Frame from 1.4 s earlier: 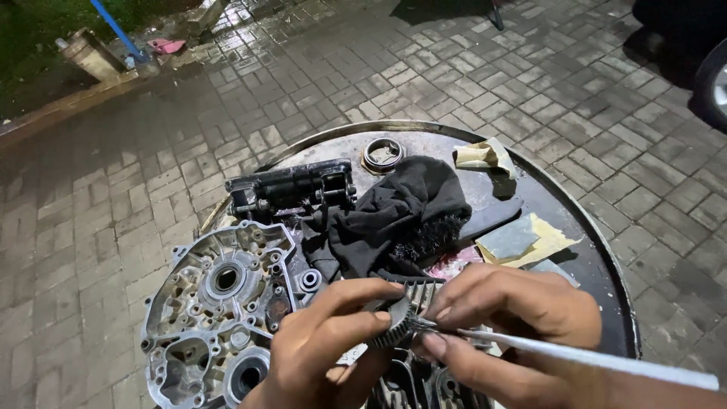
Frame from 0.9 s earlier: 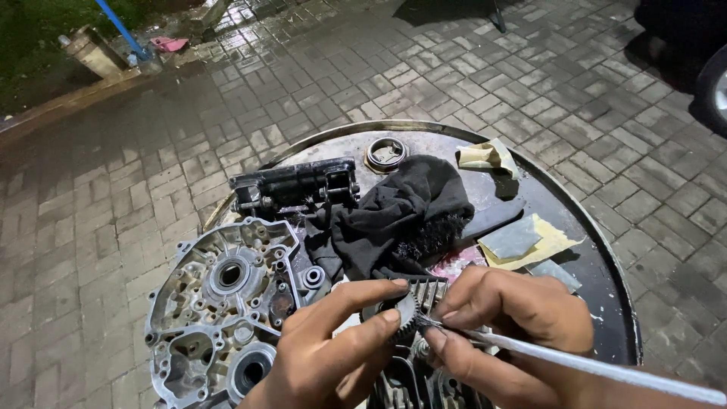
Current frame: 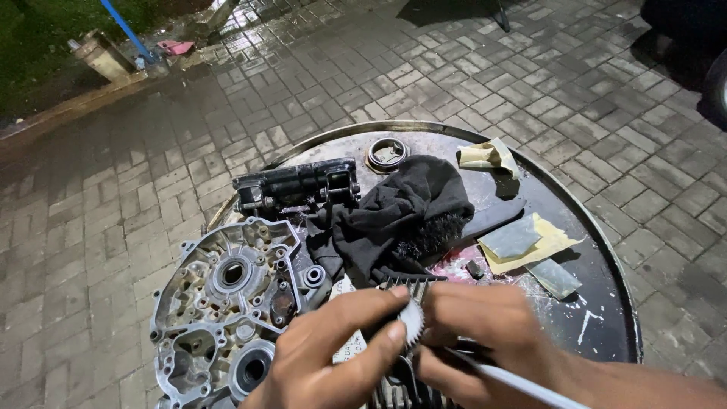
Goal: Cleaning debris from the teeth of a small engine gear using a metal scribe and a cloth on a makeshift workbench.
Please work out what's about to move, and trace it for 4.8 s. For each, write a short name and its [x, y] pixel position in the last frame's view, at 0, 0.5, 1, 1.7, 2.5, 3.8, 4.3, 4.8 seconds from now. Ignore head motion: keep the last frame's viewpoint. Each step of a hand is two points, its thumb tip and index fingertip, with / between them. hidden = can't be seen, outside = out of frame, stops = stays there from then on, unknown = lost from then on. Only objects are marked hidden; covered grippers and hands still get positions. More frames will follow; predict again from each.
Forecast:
small metal gear: [409, 323] [387, 327] [405, 330] [411, 324] [410, 331] [393, 320] [405, 321] [411, 325]
long metal scribe with bristled tip: [511, 381] [565, 377] [488, 374] [471, 397] [508, 393] [577, 384] [489, 387] [526, 393]
left hand: [396, 345]/[397, 322] [384, 337]/[377, 321] [406, 342]/[390, 326] [395, 351]/[397, 330] [397, 347]/[391, 335] [378, 327]/[381, 319] [385, 338]/[391, 323] [394, 345]/[400, 329]
right hand: [406, 349]/[428, 345] [440, 344]/[455, 330] [425, 334]/[447, 352] [419, 381]/[437, 356] [444, 364]/[466, 364] [456, 360]/[472, 349] [431, 338]/[460, 359] [441, 357]/[471, 362]

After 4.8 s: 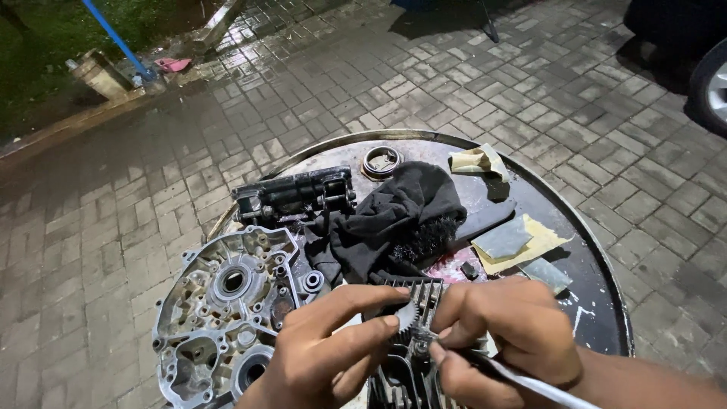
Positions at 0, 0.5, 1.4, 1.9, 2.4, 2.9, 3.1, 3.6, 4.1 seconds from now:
small metal gear: [403, 317] [369, 309] [395, 327] [390, 322] [387, 324] [390, 329] [394, 327] [392, 326] [388, 326]
long metal scribe with bristled tip: [511, 375] [492, 370] [482, 365] [545, 362] [532, 334] [537, 336] [537, 333] [565, 331] [549, 321]
left hand: [387, 337]/[392, 321] [381, 322]/[355, 306] [387, 342]/[399, 319] [399, 333]/[399, 306] [400, 335]/[398, 305] [401, 344]/[402, 312] [402, 342]/[408, 309] [406, 337]/[399, 308] [402, 336]/[393, 312]
right hand: [431, 345]/[460, 350] [419, 352]/[436, 349] [425, 335]/[467, 350] [449, 325]/[447, 329] [418, 310]/[400, 300] [420, 323]/[414, 320] [421, 318]/[421, 323] [448, 310]/[435, 289] [440, 328]/[430, 316]

